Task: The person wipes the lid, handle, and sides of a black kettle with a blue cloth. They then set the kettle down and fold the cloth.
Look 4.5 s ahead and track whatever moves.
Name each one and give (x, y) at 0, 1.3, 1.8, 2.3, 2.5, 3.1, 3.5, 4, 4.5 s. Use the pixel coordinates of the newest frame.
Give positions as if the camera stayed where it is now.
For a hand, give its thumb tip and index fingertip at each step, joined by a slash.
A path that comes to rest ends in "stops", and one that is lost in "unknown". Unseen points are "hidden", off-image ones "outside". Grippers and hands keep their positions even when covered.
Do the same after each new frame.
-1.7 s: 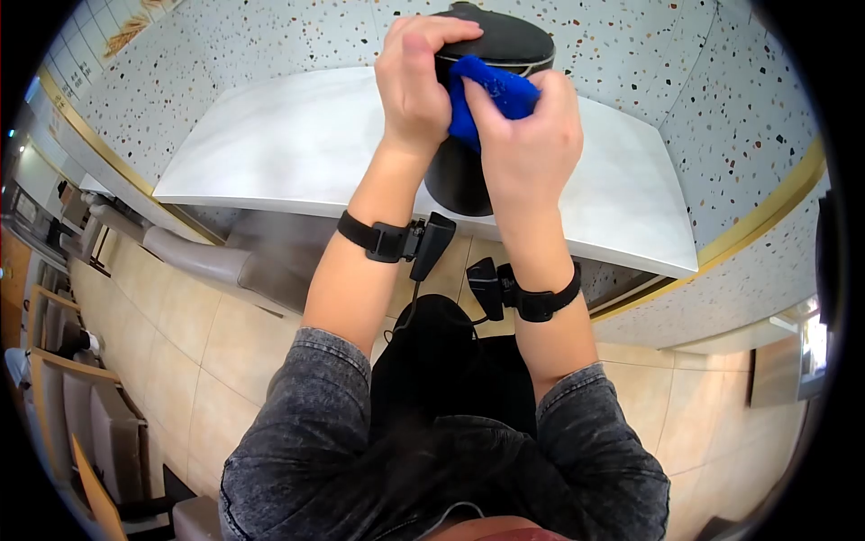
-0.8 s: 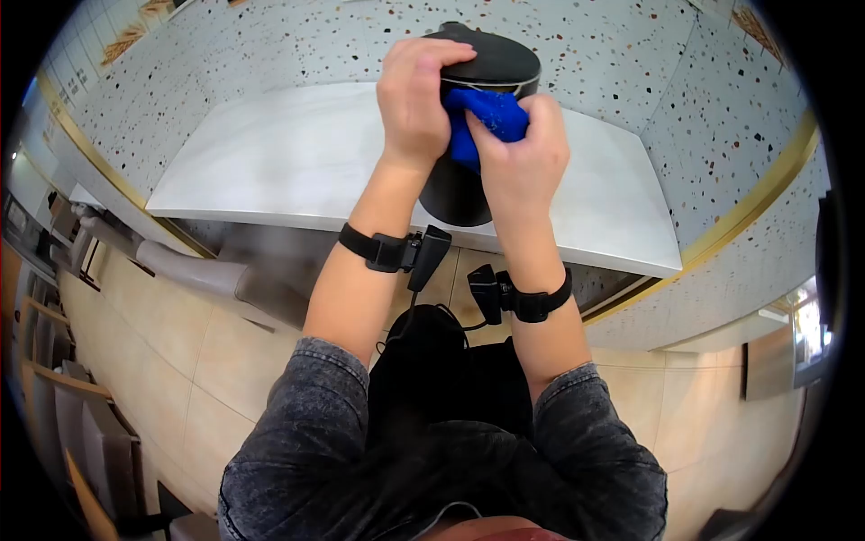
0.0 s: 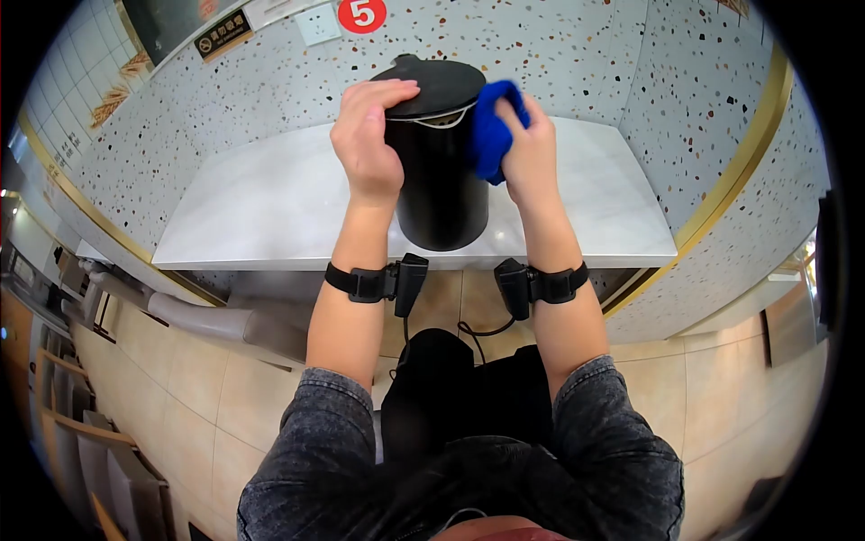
blue cloth: (493, 128) (504, 123) (475, 166) (445, 177) (455, 215) (455, 187) (456, 268) (579, 223) (505, 149)
left hand: (375, 106)/(410, 89) (382, 101)/(414, 88) (384, 99)/(412, 87) (386, 99)/(413, 88) (382, 99)/(413, 86) (393, 94)/(410, 84) (387, 95)/(417, 87) (363, 91)/(403, 80) (370, 90)/(403, 82)
right hand: (489, 94)/(494, 106) (513, 90)/(502, 90) (453, 179)/(486, 154) (428, 180)/(446, 166) (442, 222)/(455, 206) (452, 190)/(459, 171) (461, 272)/(471, 263) (600, 205)/(600, 187) (480, 159)/(532, 110)

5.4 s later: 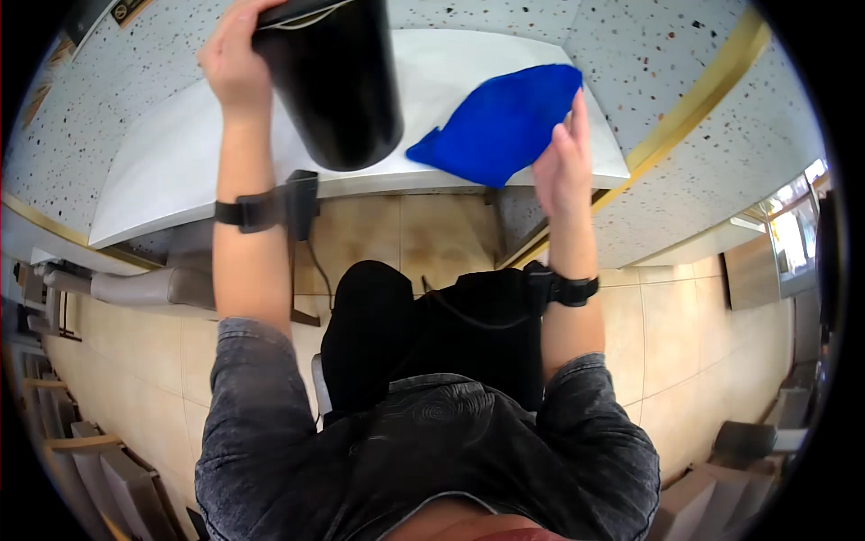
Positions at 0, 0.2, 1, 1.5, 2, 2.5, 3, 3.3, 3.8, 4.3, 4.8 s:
black kettle: (338, 81) (338, 80) (357, 185) stops
blue cloth: (503, 124) (514, 161) (471, 296) (455, 290) (453, 276) (475, 267) (470, 275) (478, 271) (486, 271) (474, 269) (475, 268)
left hand: (240, 10)/outside (223, 12)/outside (445, 277)/(457, 267) (440, 275)/(453, 265) (445, 243)/(455, 238) (438, 253)/(454, 240) (424, 257)/(444, 264) (438, 235)/(455, 224) (437, 229)/(438, 227) (431, 229)/(448, 228) (440, 242)/(454, 237)
right hand: (557, 120)/(566, 83) (567, 172)/(572, 118) (504, 270)/(492, 250) (491, 264)/(458, 268) (483, 260)/(456, 269) (497, 255)/(491, 236) (514, 266)/(499, 259) (518, 255)/(508, 242) (523, 258)/(518, 246) (520, 250)/(528, 247) (516, 248)/(504, 237)

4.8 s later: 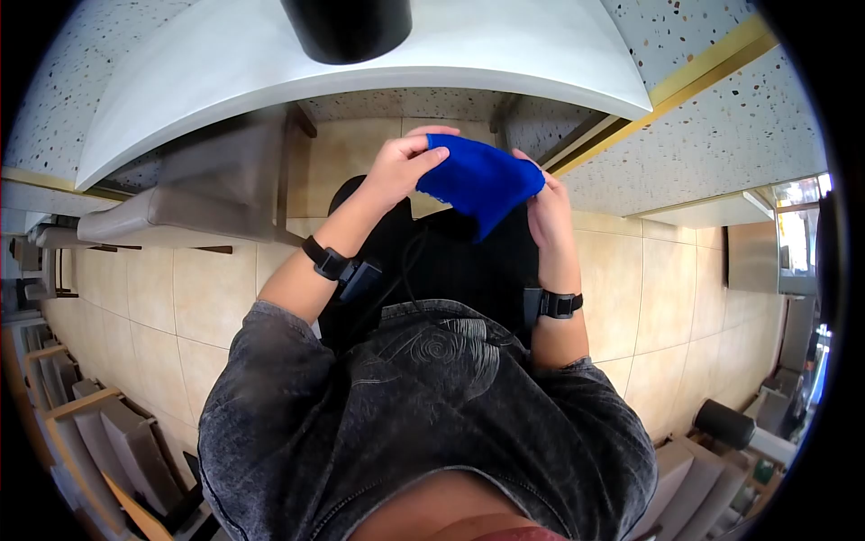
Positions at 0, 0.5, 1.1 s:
blue cloth: (480, 180) (458, 176) (457, 180)
left hand: (443, 146)/(458, 143) (433, 143)/(422, 153) (432, 142)/(429, 149)
right hand: (527, 163)/(513, 152) (499, 171)/(491, 159) (523, 161)/(525, 165)

